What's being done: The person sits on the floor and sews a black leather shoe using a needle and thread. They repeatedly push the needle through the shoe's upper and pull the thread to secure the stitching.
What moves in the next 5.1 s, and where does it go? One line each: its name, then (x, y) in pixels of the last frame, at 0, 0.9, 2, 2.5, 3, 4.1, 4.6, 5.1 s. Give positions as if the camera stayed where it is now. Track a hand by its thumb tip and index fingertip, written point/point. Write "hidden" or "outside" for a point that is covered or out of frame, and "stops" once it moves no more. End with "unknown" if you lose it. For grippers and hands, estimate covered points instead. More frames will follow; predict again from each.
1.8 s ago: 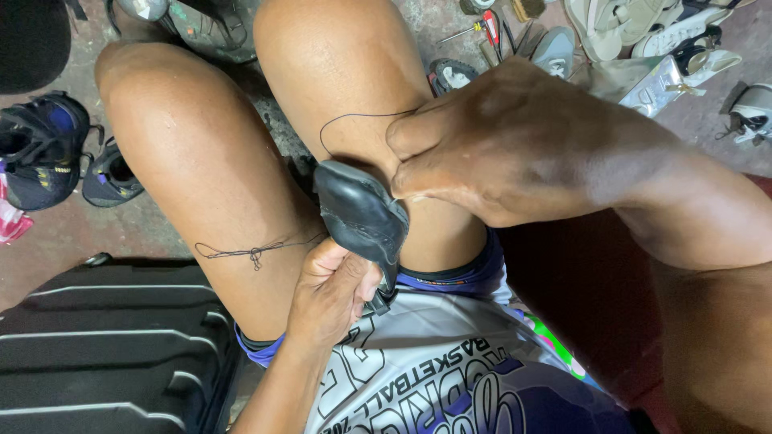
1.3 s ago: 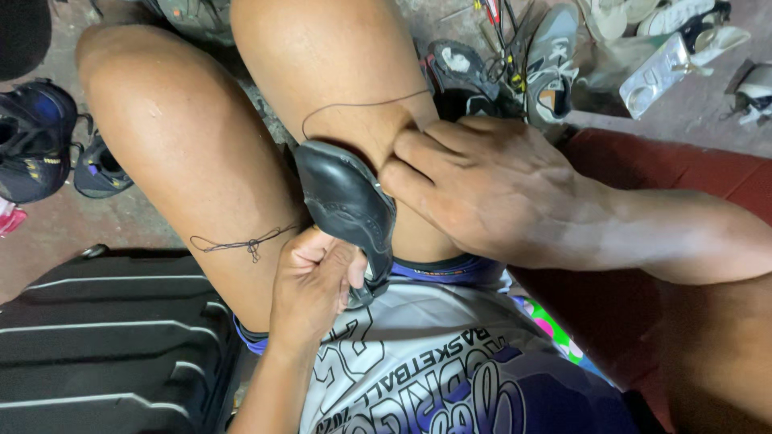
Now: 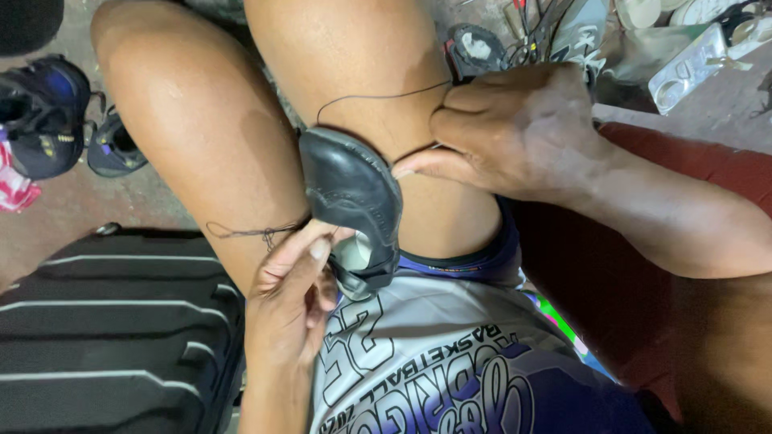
small black leather strap shoe: (352, 205) (326, 156) (333, 224) (356, 210) (356, 207) (329, 221) (326, 229) (326, 216)
sewing awl needle: (417, 151) (446, 163) (476, 192) (479, 107) hidden (399, 174) (393, 168) (412, 166)
black sewing thread: (263, 233) (418, 182) (396, 219) (400, 153) (411, 157) (211, 262) (269, 270) (256, 225)
left hand: (322, 242)/(331, 222) (405, 187)/(392, 158) (363, 230)/(316, 133) (419, 232)/(342, 121) (412, 224)/(317, 102) (308, 243)/(281, 280) (177, 308)/(186, 355) (306, 231)/(288, 236)
right hand: (406, 177)/(467, 141) (430, 189)/(504, 153) (431, 217)/(441, 208) (457, 85)/(466, 78) (664, 7)/outside (353, 219)/(347, 138) (347, 215)/(331, 134) (391, 222)/(370, 94)

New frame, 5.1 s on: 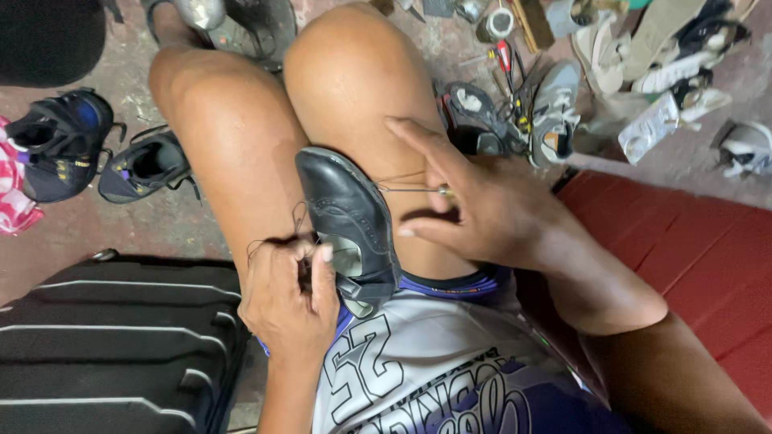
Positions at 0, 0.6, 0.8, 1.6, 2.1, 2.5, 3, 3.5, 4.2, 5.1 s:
small black leather strap shoe: (351, 227) (357, 222) (358, 220) (354, 213) (355, 229) (368, 230) (391, 213) (386, 239) (381, 220) (383, 212)
sewing awl needle: (428, 189) (390, 181) (408, 170) (429, 181) (446, 190) (443, 166) (439, 135) (435, 179) (426, 211) (422, 198)
black sewing thread: (297, 227) (299, 219) (303, 216) (311, 230) (270, 252) stops
left hand: (327, 242)/(309, 245) (308, 248)/(299, 276) (322, 251)/(314, 245) (335, 250)/(320, 270) (230, 292)/(209, 276) (426, 302)/(360, 241) (405, 268)/(391, 242) (409, 311)/(402, 255) (403, 288)/(398, 248) (409, 272)/(404, 239)
right hand: (406, 237)/(398, 126) (366, 231)/(367, 155) (396, 206)/(413, 172) (360, 141)/(385, 163) (426, 131)/(421, 151) (360, 158)/(336, 135) (380, 141)/(369, 148) (389, 175)/(382, 168) (454, 224)/(433, 197) (464, 215)/(429, 190)

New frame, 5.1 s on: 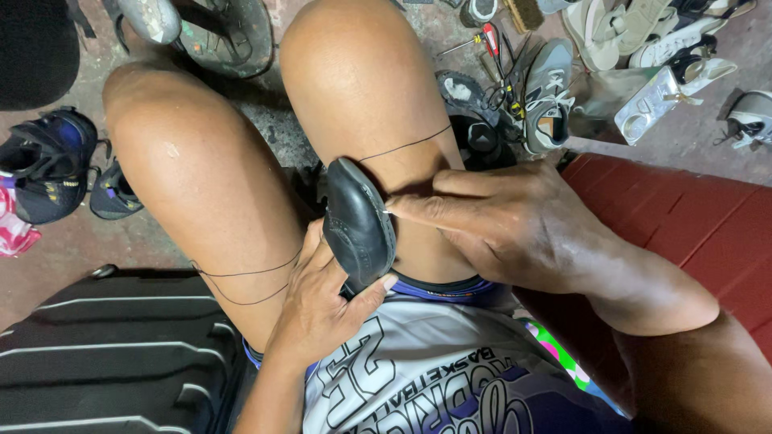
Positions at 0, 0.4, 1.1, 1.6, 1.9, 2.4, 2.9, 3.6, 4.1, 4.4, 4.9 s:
small black leather strap shoe: (359, 224) (362, 222) (360, 222) (364, 224) (365, 222) (367, 220) (381, 242) (386, 243) (382, 243) stops
sewing awl needle: (392, 211) (397, 208) (391, 203) (401, 211) (399, 208) (396, 204) (442, 200) (449, 201) (431, 218) (420, 225) (412, 221)
black sewing thread: (246, 277) (246, 277) (246, 277) (246, 277) (246, 277) (246, 277) (246, 277) (270, 320) (262, 287) (259, 283) (256, 269)
left hand: (393, 283)/(385, 250) (394, 283)/(385, 250) (394, 280)/(384, 241) (394, 283)/(388, 249) (392, 277)/(391, 247) (395, 277)/(392, 242) (313, 283)/(280, 237) (236, 350)/(244, 338) (363, 271)/(382, 260) (370, 264)/(394, 253) (372, 264)/(399, 258)
right hand: (441, 223)/(398, 203) (450, 219)/(404, 197) (429, 210)/(399, 196) (435, 215)/(401, 202) (434, 221)/(406, 198) (409, 202)/(410, 199) (447, 203)/(440, 197) (461, 206)/(448, 197) (452, 218)/(435, 212) (442, 226)/(429, 213) (433, 222)/(434, 217)

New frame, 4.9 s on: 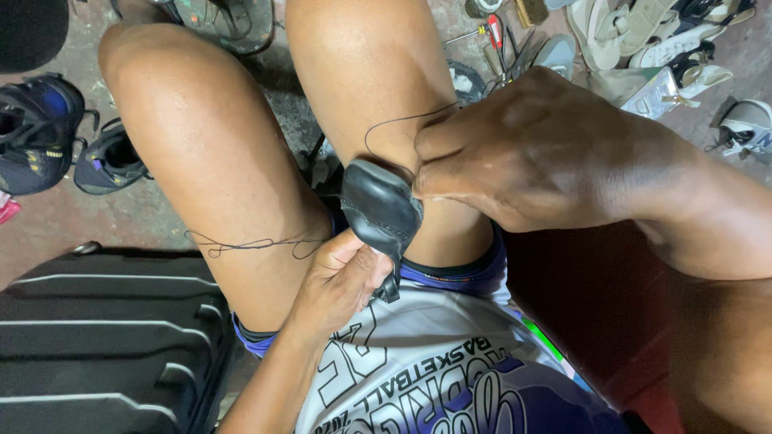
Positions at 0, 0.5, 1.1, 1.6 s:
small black leather strap shoe: (381, 217) (382, 218) (369, 213) (361, 215)
sewing awl needle: (416, 193) (416, 197) (413, 187) (420, 176)
left hand: (371, 243)/(399, 240) (369, 245)/(395, 245) (358, 243)/(378, 242) (342, 249)/(345, 228)
right hand: (438, 194)/(439, 190) (450, 189)/(443, 193) (449, 192)/(429, 170) (414, 200)/(479, 166)

